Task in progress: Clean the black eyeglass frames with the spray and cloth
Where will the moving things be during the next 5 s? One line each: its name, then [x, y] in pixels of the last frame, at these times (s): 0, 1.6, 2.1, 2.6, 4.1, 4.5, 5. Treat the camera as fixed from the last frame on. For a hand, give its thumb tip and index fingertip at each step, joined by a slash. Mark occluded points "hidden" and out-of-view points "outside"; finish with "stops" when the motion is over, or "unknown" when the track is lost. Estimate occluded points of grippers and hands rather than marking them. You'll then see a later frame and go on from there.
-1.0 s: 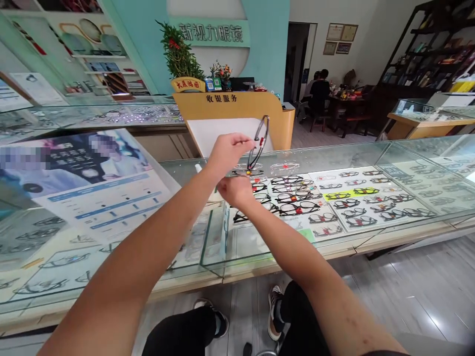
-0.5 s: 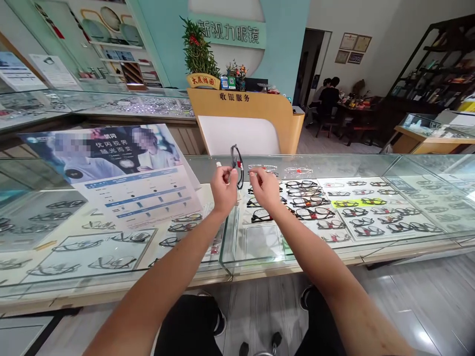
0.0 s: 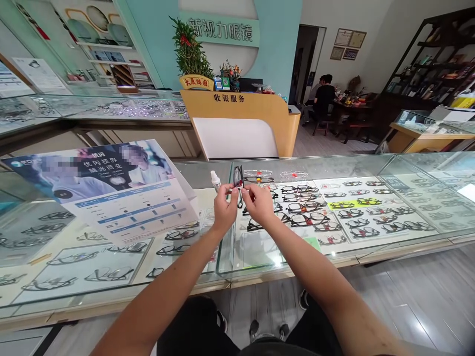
black eyeglass frames: [239, 184] [240, 187] [243, 191] [244, 194] [230, 177] [238, 183] [242, 178]
left hand: [236, 189]/[235, 188] [239, 191]/[240, 192] [241, 195]/[243, 197] [244, 200]/[245, 200] [229, 182]/[228, 183] [239, 188]/[235, 187] [242, 191]/[242, 191]
right hand: [242, 190]/[243, 194] [242, 206]/[243, 205] unknown

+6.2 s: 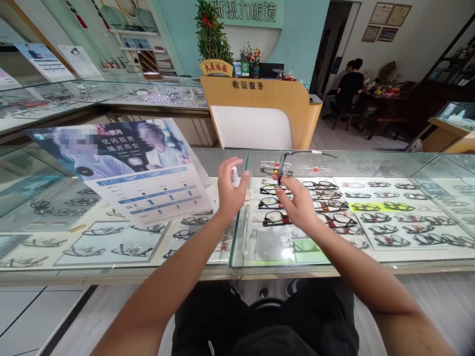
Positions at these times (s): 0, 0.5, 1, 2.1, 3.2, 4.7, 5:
black eyeglass frames: [281, 173] [289, 164] [295, 160] [276, 174] [296, 165] [295, 165] [293, 167]
small white spray bottle: [235, 176] [234, 170] [253, 161] [259, 171] [242, 161] [233, 163] [233, 163]
left hand: [248, 171]/[244, 161] [242, 176]/[233, 165] [255, 149]/[257, 158] [263, 163]/[263, 174] [249, 166]/[245, 161] [246, 196]/[245, 196] [239, 201]/[239, 200]
right hand: [277, 188]/[269, 181] [286, 178]/[277, 173] [293, 173]/[282, 168] [278, 187]/[264, 187] [295, 169]/[283, 168] [294, 172]/[283, 172] [292, 173]/[282, 172]

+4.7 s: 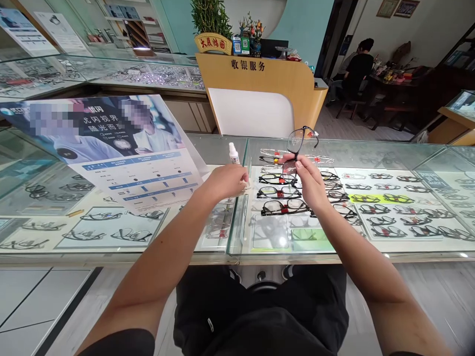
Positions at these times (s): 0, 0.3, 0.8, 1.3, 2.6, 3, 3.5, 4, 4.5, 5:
black eyeglass frames: [296, 153] [294, 155] [294, 155] [293, 155] [271, 174] [266, 178] [269, 176] [266, 179] stops
beige cleaning cloth: [247, 186] [242, 184] [238, 174] [234, 179] [243, 167] [245, 162] [247, 164] [248, 164] [253, 169] [247, 167]
left hand: [244, 185]/[243, 184] [236, 190]/[236, 189] [236, 157]/[238, 159] [232, 170]/[237, 162] [253, 162]/[250, 163] [251, 152]/[253, 155] [256, 159]/[255, 160] [262, 165]/[256, 163] [270, 173]/[260, 179] [254, 154]/[257, 173]
right hand: [295, 160]/[283, 160] [293, 161]/[282, 160] [294, 161]/[282, 161] [292, 163]/[280, 164] [273, 181]/[262, 190] [266, 184]/[257, 193] [269, 180]/[259, 190] [266, 185]/[257, 197] [266, 182]/[258, 195] [263, 184]/[257, 199]

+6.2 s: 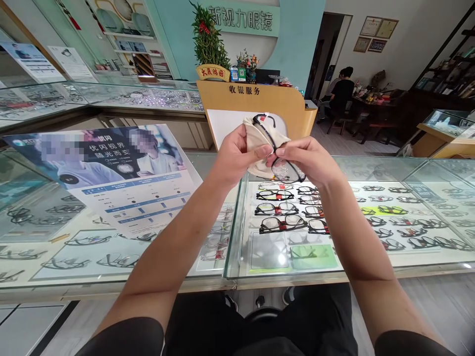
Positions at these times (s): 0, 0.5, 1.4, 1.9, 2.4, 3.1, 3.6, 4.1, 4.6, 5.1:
black eyeglass frames: [275, 151] [276, 147] [264, 150] [250, 168] [261, 163] [267, 161] [279, 144] [285, 126] [277, 131] [271, 134]
beige cleaning cloth: [263, 145] [261, 143] [230, 164] [223, 185] [252, 182] [256, 183] [256, 165] [267, 158] [272, 164] [268, 162]
left hand: [274, 144]/[262, 135] [265, 131]/[256, 131] [231, 118]/[232, 136] [240, 153]/[233, 170] [264, 176]/[255, 172] [271, 171]/[260, 169] [256, 138]/[254, 146] [263, 136]/[268, 140] [271, 140]/[275, 150] [276, 139]/[272, 151]
right hand: [271, 150]/[272, 163] [272, 144]/[270, 159] [263, 159]/[261, 162] [258, 175]/[254, 178] [270, 162]/[264, 167] [274, 159]/[267, 164] [285, 150]/[274, 150] [284, 127]/[274, 130] [279, 132]/[267, 134] [268, 138]/[262, 139]

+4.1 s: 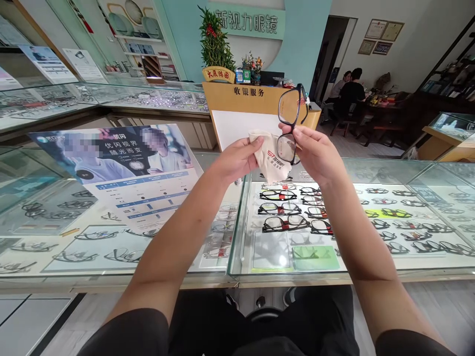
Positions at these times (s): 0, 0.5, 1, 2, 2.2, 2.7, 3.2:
black eyeglass frames: [290, 127] [282, 132] [276, 134] [279, 132] stops
left hand: [268, 136]/[272, 140] [276, 140]/[279, 150] [281, 139]/[276, 151] [273, 130]/[276, 140] [280, 149]/[276, 153] [270, 127]/[276, 138] [283, 148]/[278, 148]
right hand: [289, 128]/[279, 131] [284, 132]/[272, 135] [273, 138]/[267, 139] [278, 131]/[270, 135] [283, 127]/[274, 131] [277, 129]/[268, 136] [280, 129]/[270, 133]

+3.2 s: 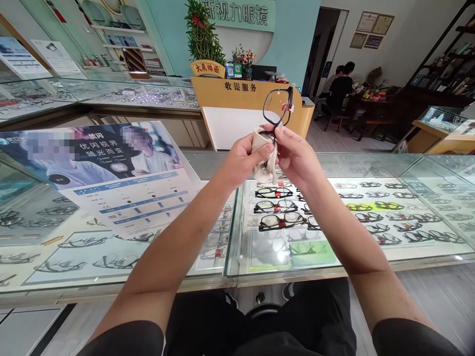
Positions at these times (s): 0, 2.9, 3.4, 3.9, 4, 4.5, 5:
black eyeglass frames: [275, 126] [241, 184] [237, 187] [262, 149] [271, 142] [286, 129] [285, 141]
beige cleaning cloth: [265, 155] [236, 188] [230, 190] [228, 184] [228, 183] [237, 204] [237, 204]
left hand: [277, 145]/[272, 145] [252, 167]/[251, 170] [256, 163]/[254, 155] unknown
right hand: [273, 125]/[263, 130] [251, 183]/[236, 184] [245, 189]/[238, 189] [260, 161]/[262, 160] [266, 151]/[271, 152] [284, 133]/[282, 143] [286, 136]/[287, 150]

